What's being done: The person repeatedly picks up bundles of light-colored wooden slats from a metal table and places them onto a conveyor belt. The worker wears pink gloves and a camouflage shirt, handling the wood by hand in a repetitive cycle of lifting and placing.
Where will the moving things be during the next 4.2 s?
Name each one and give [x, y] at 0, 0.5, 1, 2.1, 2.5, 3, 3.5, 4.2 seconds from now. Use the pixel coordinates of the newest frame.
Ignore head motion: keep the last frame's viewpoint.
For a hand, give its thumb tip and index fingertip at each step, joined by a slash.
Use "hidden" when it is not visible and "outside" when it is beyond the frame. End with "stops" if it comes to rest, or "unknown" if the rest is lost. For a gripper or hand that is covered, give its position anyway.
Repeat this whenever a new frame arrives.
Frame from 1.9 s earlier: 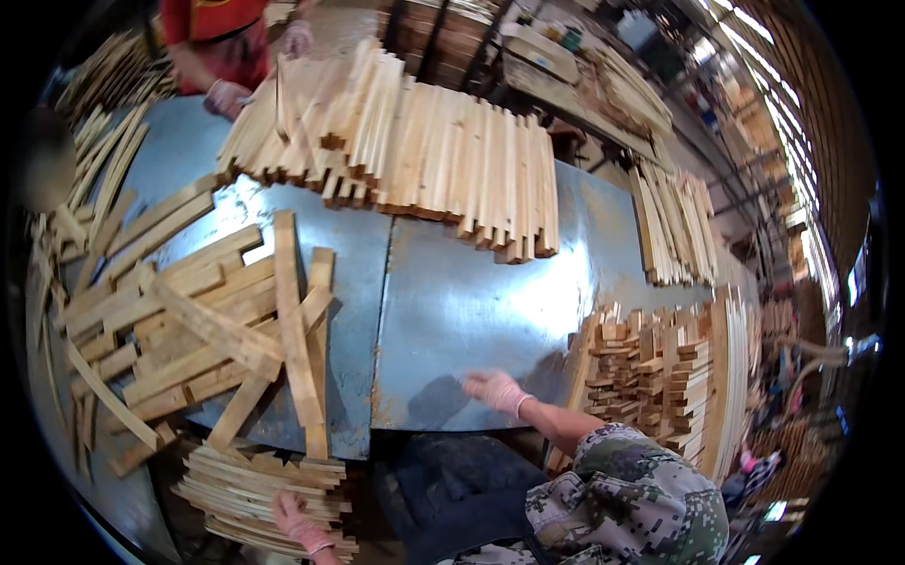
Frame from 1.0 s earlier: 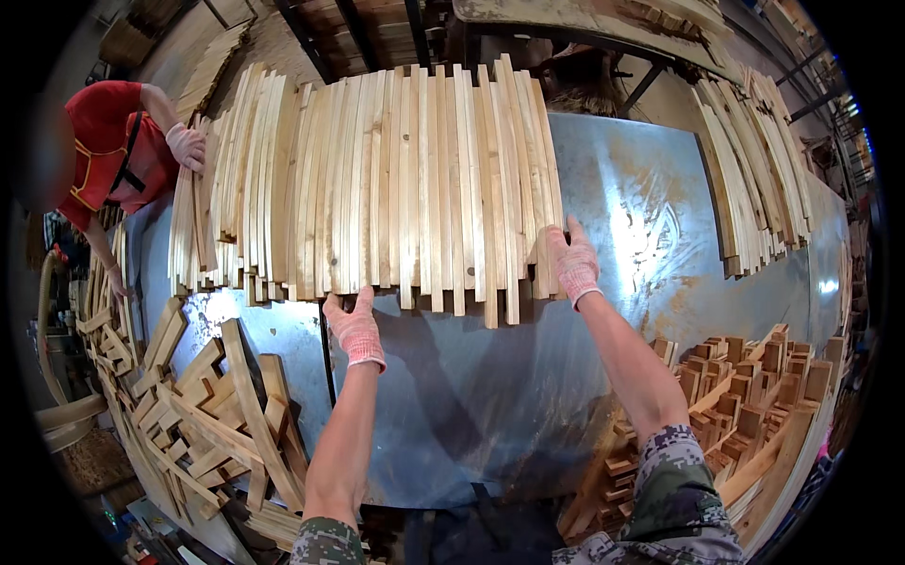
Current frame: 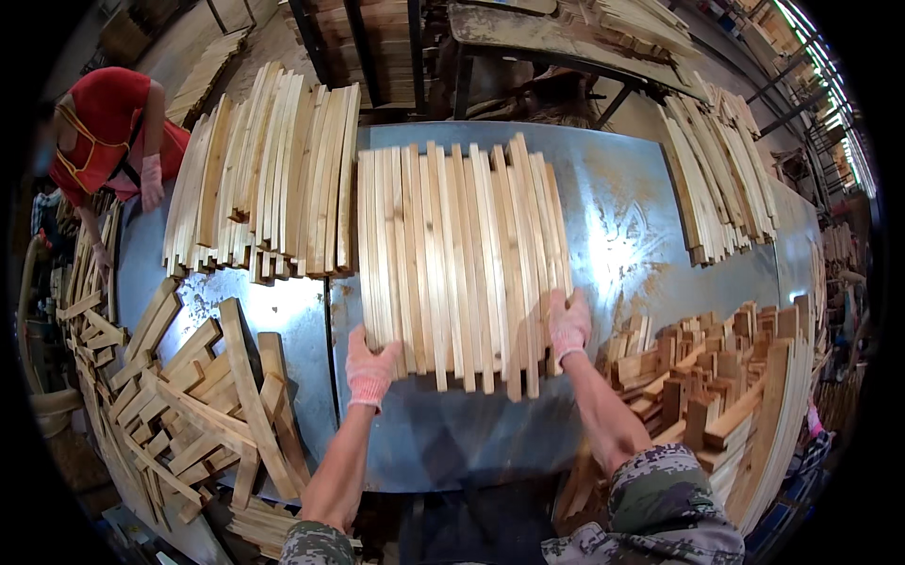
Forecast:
wide bundle of pale wooden slats: [464, 264] [448, 423] [447, 432] [413, 531] outside outside outside hidden
left hand: [398, 343]/[363, 327] [365, 474]/[348, 469] [366, 435]/[343, 407] outside/[348, 562] outside outside unknown
right hand: [557, 291]/[573, 293] [539, 452]/[555, 444] [531, 458]/[543, 448] [532, 524]/[528, 519] outside outside outside unknown

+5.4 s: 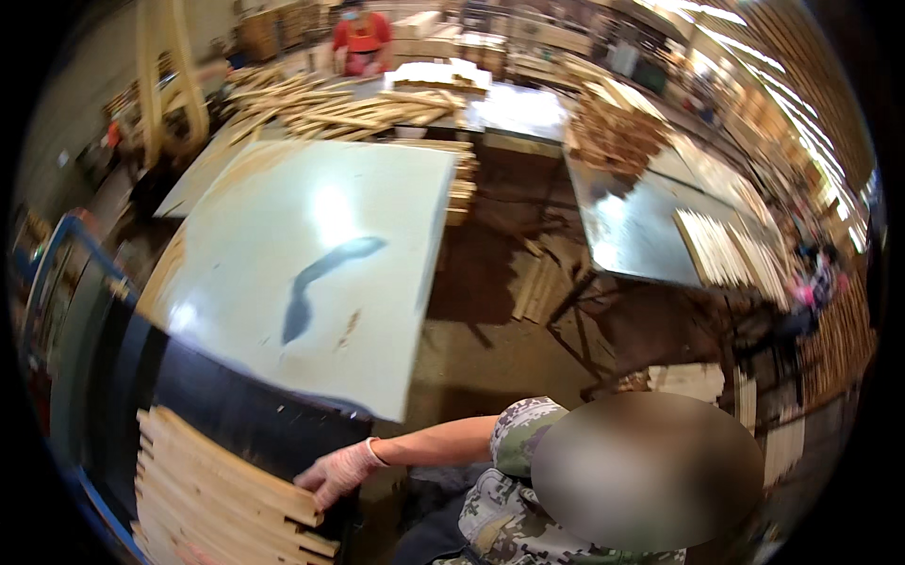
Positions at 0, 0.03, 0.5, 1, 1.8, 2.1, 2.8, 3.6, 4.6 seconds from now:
left hand: [185, 549]/[172, 544] [188, 536]/[175, 528] [468, 334]/[461, 325] [509, 283]/[495, 286] [508, 186]/[498, 192] [501, 156]/[491, 163] [481, 127]/[476, 135] [441, 90]/[433, 90] [454, 92]/[446, 97]
right hand: [322, 506]/[303, 501] [339, 503]/[324, 501] [541, 376]/[540, 387] [553, 389]/[553, 398] [546, 257]/[544, 267] [550, 217]/[547, 221] [519, 146]/[522, 155] [494, 108]/[493, 114] [479, 89]/[480, 94]

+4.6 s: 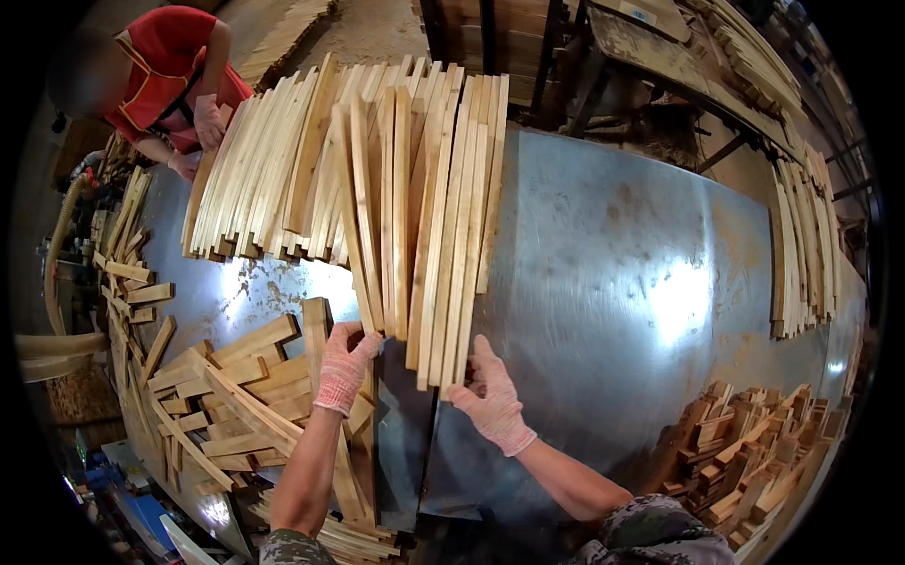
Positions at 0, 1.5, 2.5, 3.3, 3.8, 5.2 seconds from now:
narrow bundle of long wooden slats: [413, 233] [263, 529] [334, 562] [324, 557] stops
left hand: [373, 330]/[360, 321] outside/[318, 548] outside/[385, 564] [363, 556]/[352, 562] [356, 551]/[346, 558] [374, 501]/[361, 478]
right hand: [454, 386]/[473, 338] outside/[329, 520] outside/[339, 547] [334, 556]/[326, 528] [352, 550]/[349, 536] [514, 412]/[540, 382]

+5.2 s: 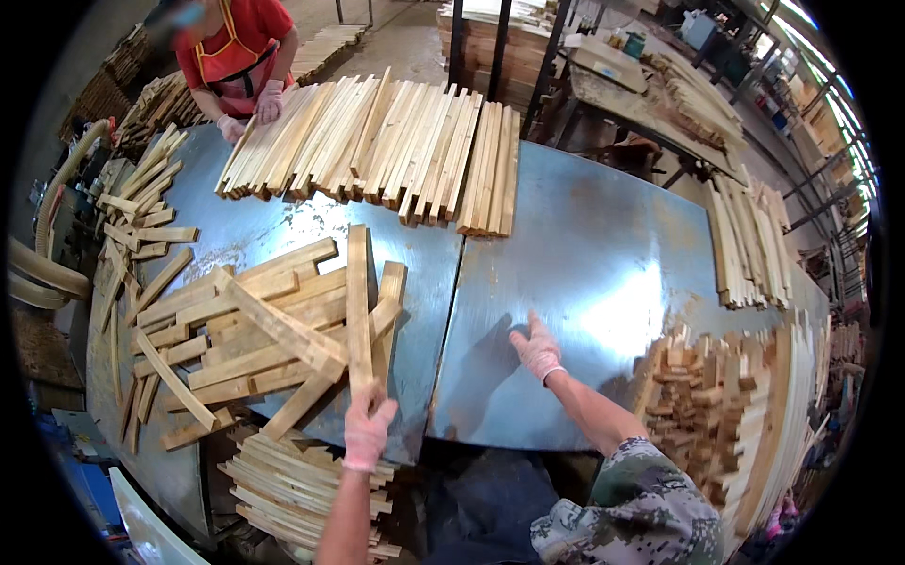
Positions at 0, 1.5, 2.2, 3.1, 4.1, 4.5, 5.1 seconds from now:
medium bundle of pale wooden slats: [445, 158] [478, 156] [537, 307] [391, 506] hidden hidden hidden
left hand: [393, 405]/[379, 385] [435, 186]/[407, 177] [501, 350]/[461, 330] [416, 509]/[362, 471] outside unknown
right hand: [515, 335]/[534, 315] [516, 193]/[538, 191] [592, 315]/[600, 332] [547, 349]/[564, 370] outside outside unknown

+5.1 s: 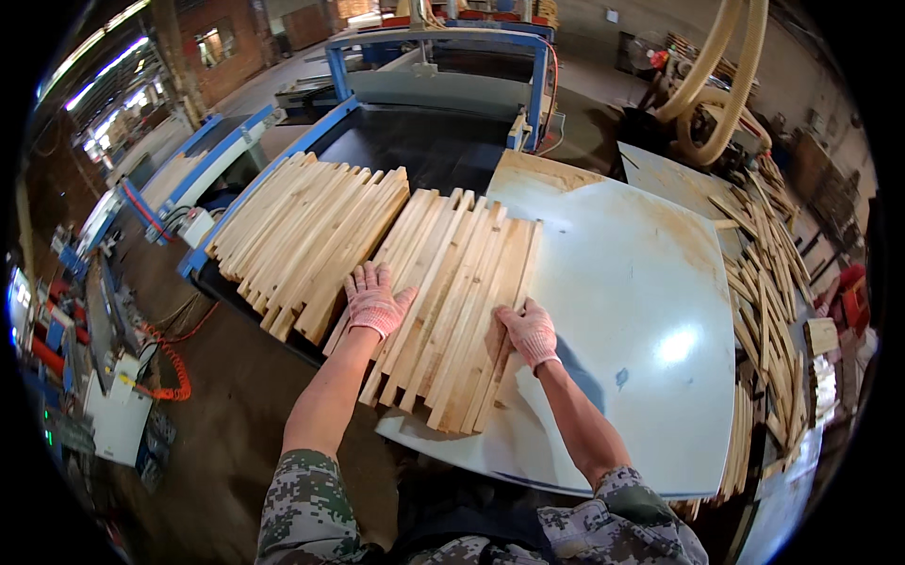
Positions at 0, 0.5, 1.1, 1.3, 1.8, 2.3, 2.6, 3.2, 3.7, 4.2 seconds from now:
medium bundle of pale wooden slats: [445, 304] [330, 260] [380, 275] [376, 275] [256, 236] [199, 235] [199, 235] [199, 235] hidden hidden
small stack of pale wooden slats: hidden [482, 317] [526, 342] [522, 339] [535, 335] [525, 341] [535, 351] [539, 364] stops
left hand: [413, 289]/[381, 263] [434, 309]/[435, 281] [428, 319]/[426, 283] [412, 307]/[410, 272] [228, 240]/[211, 225] [196, 235]/[185, 216] [205, 299]/[223, 307] [317, 417]/[317, 417] [389, 441]/[380, 443] [467, 494]/[459, 489]
right hand: [500, 308]/[518, 315] [464, 295]/[505, 262] [505, 306]/[541, 280] [486, 296]/[523, 269] [460, 305]/[477, 302] [483, 329]/[511, 301] [496, 355]/[516, 333] [373, 513]/[387, 518] outside outside

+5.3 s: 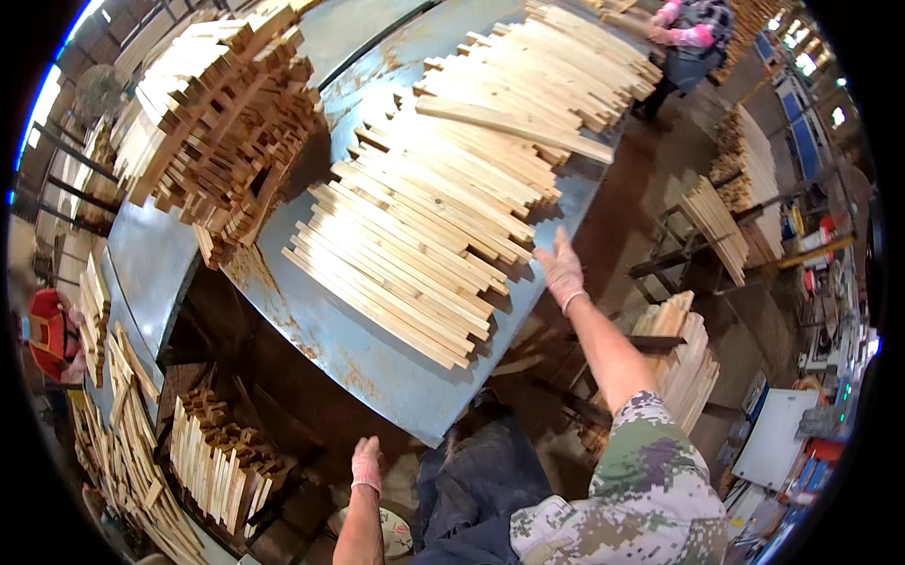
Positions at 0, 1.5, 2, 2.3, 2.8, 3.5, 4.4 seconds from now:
wide bundle of pale wooden slats: [407, 254] [379, 316] [375, 347] [375, 356] [360, 469] outside outside
left hand: [371, 440]/[372, 437] [338, 396]/[352, 389] [347, 410]/[348, 401] [357, 422]/[360, 411] [365, 502]/[344, 479] outside outside
right hand: [536, 251]/[560, 228] [496, 245]/[493, 228] [474, 277]/[476, 270] [481, 276]/[476, 276] [433, 311]/[426, 307] outside outside

